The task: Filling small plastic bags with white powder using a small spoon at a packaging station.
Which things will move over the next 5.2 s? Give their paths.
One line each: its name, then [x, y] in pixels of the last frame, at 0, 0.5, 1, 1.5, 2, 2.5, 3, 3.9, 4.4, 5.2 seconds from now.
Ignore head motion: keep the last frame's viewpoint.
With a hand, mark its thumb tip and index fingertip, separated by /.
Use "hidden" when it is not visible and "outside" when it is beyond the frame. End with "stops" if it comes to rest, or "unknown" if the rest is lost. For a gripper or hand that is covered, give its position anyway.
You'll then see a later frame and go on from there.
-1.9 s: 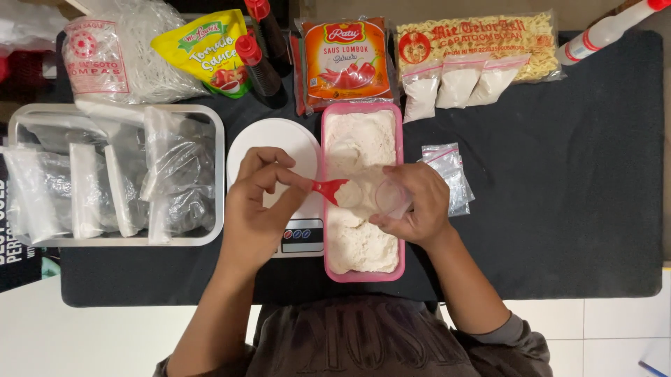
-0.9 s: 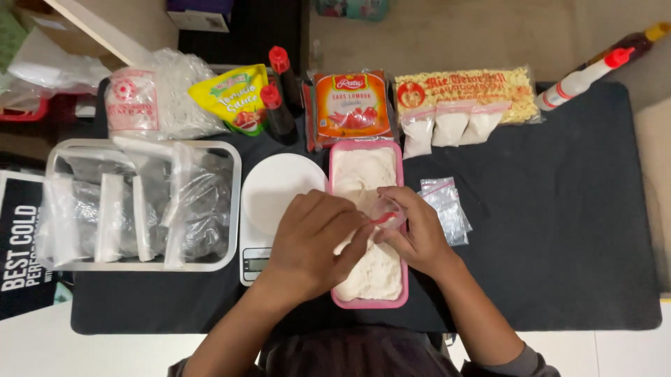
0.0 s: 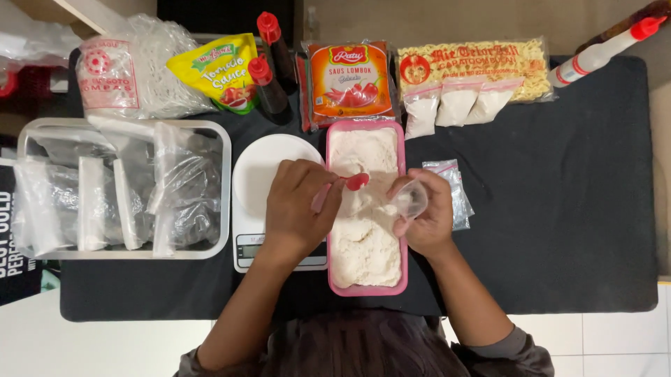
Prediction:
small red plastic spoon: [349, 181] [360, 194] [344, 183] [374, 211] [376, 209] [378, 207] [372, 211] [384, 226] [389, 215] [355, 173]
small clear zip bag: [409, 200] [402, 208] [402, 208] [392, 211] [393, 221] [382, 213] [378, 222] [383, 227] [386, 217] [411, 208]
left hand: [340, 176]/[338, 179] [353, 191]/[347, 194] [325, 178]/[328, 189] [363, 210]/[358, 216] [388, 219]/[389, 214] [375, 213]/[373, 211] [369, 210]/[367, 212] [375, 229]/[373, 231] [378, 216]/[374, 213] [342, 167]/[337, 171]
right hand: [394, 229]/[416, 169] [389, 238]/[401, 179] [386, 235]/[403, 178] [364, 244]/[383, 184] [381, 238]/[383, 195] [369, 219]/[381, 183] [347, 253]/[369, 174] [365, 248]/[372, 199] [372, 239]/[376, 183] [409, 237]/[402, 176]

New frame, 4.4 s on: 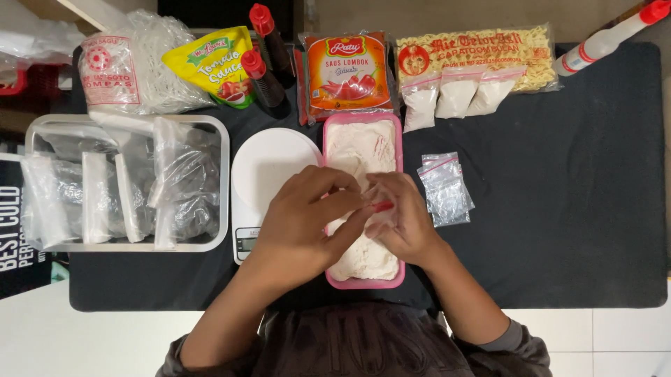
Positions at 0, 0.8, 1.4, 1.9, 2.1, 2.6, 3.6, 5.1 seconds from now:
small red plastic spoon: [380, 207] [350, 166] [332, 166] [328, 173] [328, 184] [390, 214] [390, 203] [377, 136]
small clear zip bag: [381, 209] [407, 200] [398, 207] [392, 202] [388, 200] [391, 205] [392, 211] [430, 196]
left hand: [368, 208]/[364, 206] [337, 160]/[333, 164] [317, 160]/[315, 175] [304, 167]/[310, 181] [303, 178]/[310, 191] [383, 213]/[384, 212] [377, 213]/[380, 209] [372, 137]/[368, 143]
right hand: [367, 232]/[370, 176] [404, 230]/[398, 169] [377, 236]/[393, 177] [372, 233]/[390, 175] [364, 226]/[386, 173] [361, 220]/[375, 176] [371, 233]/[377, 183] [434, 221]/[424, 166]

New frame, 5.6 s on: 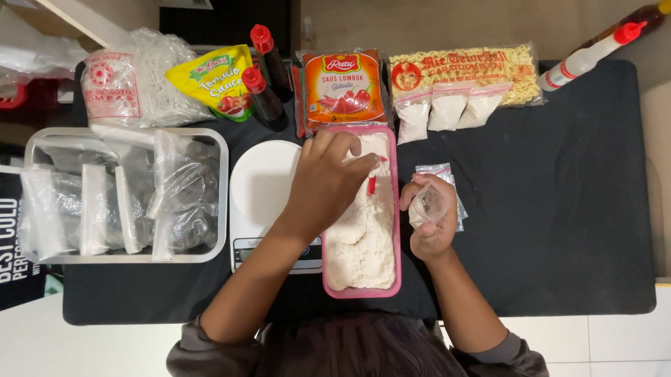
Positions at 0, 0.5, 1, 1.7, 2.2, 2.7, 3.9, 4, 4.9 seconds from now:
small red plastic spoon: [374, 176] [372, 178] [371, 165] [376, 172] [370, 176] [354, 177] [359, 214] [376, 217] [395, 227]
small clear zip bag: [427, 206] [449, 204] [457, 205] [453, 203] [449, 204] [439, 210] [389, 221] [390, 220] [398, 230]
left hand: [368, 162]/[373, 162] [366, 167]/[367, 168] [363, 158]/[361, 159] [367, 172]/[356, 177] [362, 175]/[351, 179] [348, 175]/[337, 177] [334, 210]/[335, 217] [360, 218]/[361, 220] [377, 234]/[375, 234]
right hand: [430, 230]/[419, 178] [461, 230]/[447, 177] [471, 232]/[459, 174] [464, 229]/[455, 176] [458, 230]/[449, 176] [444, 240]/[432, 181] [370, 249]/[384, 195] [369, 245]/[383, 195] [385, 249]/[388, 204]

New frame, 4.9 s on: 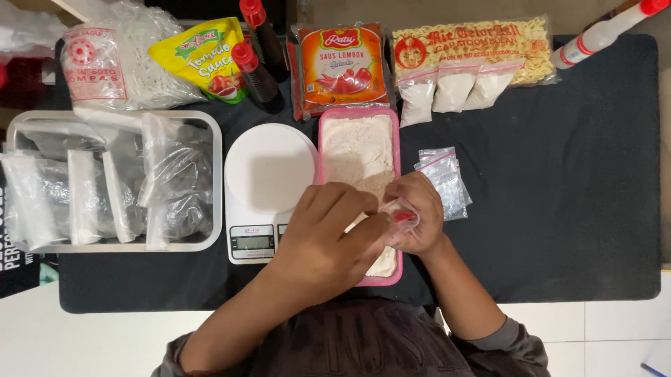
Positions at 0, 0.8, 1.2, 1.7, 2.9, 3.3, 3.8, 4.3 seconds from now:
small red plastic spoon: [398, 217] [338, 195] [328, 186] [328, 187] [398, 198] [404, 203] [404, 206] [336, 186]
small clear zip bag: [401, 218] [421, 203] [410, 208] [405, 207] stops
left hand: [379, 223]/[377, 223] [330, 195]/[329, 201] [308, 185]/[312, 192] [308, 183]/[313, 192] [385, 204]/[393, 208] [389, 205]/[397, 214] [384, 209]/[396, 213] [308, 182]/[309, 184]
right hand: [387, 238]/[391, 191] [409, 227]/[414, 172] [397, 239]/[406, 180] [392, 236]/[399, 178] [384, 239]/[390, 182] [386, 240]/[391, 184] [385, 244]/[387, 189] [391, 241]/[392, 191]

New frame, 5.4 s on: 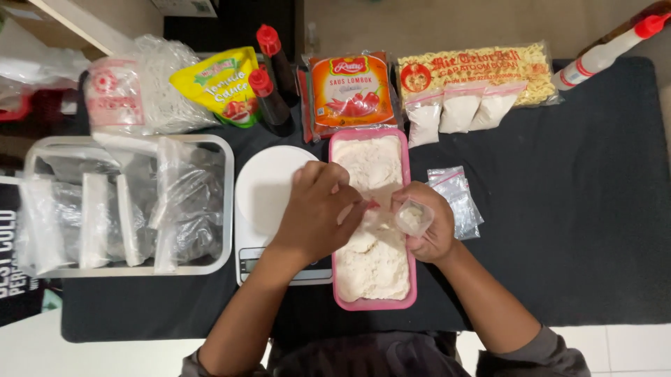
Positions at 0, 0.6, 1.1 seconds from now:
small red plastic spoon: [370, 204] [355, 200] [344, 191]
left hand: [362, 202]/[353, 202] [346, 191]/[338, 202] [322, 178]/[318, 201]

